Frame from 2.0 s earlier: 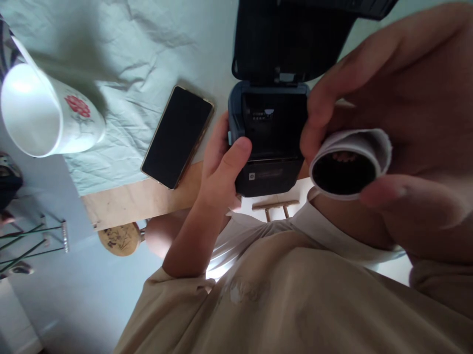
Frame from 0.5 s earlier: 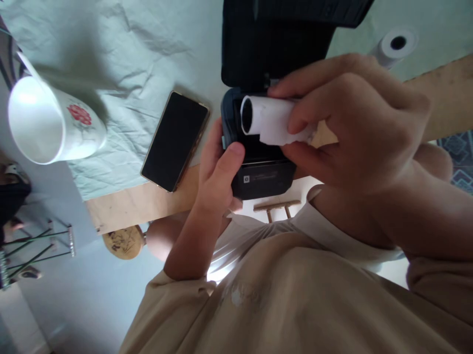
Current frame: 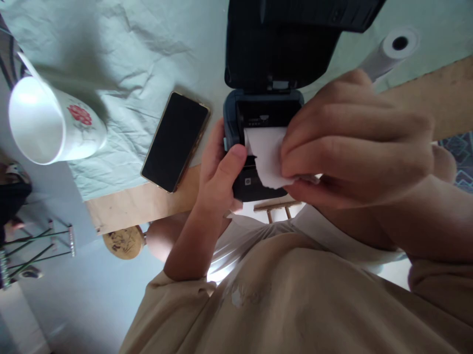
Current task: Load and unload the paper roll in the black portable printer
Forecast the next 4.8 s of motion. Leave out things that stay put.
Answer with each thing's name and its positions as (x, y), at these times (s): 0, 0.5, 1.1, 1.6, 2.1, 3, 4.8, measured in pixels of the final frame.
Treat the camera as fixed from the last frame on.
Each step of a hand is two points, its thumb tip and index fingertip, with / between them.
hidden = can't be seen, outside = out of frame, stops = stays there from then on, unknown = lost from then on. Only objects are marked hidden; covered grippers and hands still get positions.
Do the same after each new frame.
thin white paper roll with wide core: (270, 152) (268, 124) stops
left hand: (229, 141)/(246, 127) (232, 139)/(245, 126) (233, 140)/(245, 125) (237, 140)/(250, 123) (237, 136)/(251, 121) (238, 137)/(253, 124) (223, 144)/(240, 115)
right hand: (282, 172)/(293, 165) (279, 176)/(295, 161) (278, 174)/(293, 163) (276, 175)/(285, 165) (273, 176)/(279, 164) (272, 175)/(274, 162) unknown

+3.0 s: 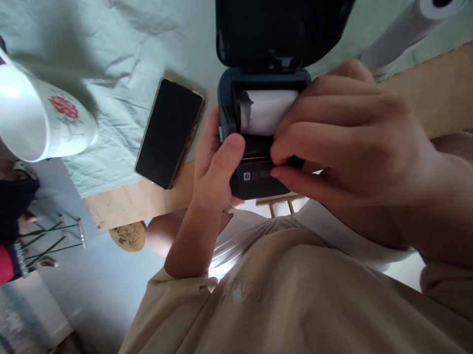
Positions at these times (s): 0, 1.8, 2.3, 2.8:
left hand: (234, 129)/(253, 113) (217, 137)/(238, 103) (220, 133)/(241, 109) (229, 139)/(255, 117)

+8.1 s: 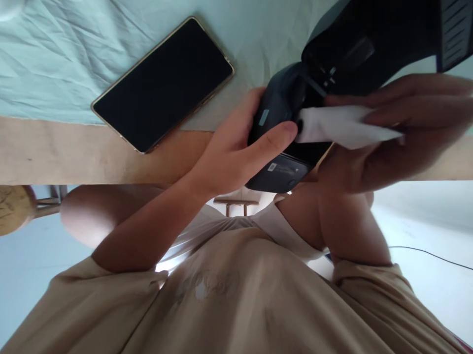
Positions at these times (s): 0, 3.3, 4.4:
black portable printer: (288, 128) (298, 121) (288, 129)
white paper roll with narrow core: (333, 125) hidden (296, 137)
left hand: (299, 128)/(292, 112) (274, 83)/(303, 65) (282, 114)/(293, 82)
right hand: (398, 125)/(368, 105) (311, 160)/(341, 81) (378, 118)/(375, 123)

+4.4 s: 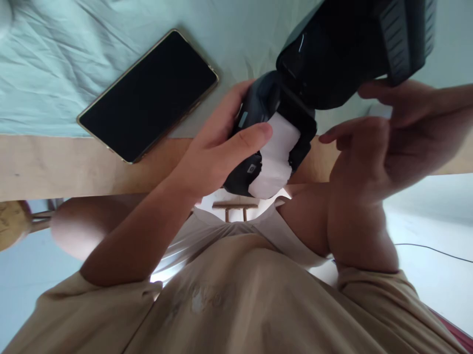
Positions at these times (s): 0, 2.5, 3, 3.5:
black portable printer: (271, 133) (270, 125) (264, 125) (255, 128)
thin white paper roll with wide core: (379, 112) hidden hidden (294, 101)
white paper roll with narrow core: (279, 141) (326, 119) stops
left hand: (262, 119)/(273, 87) (273, 101)/(271, 87) (258, 117)/(261, 82) (254, 116)/(263, 88)

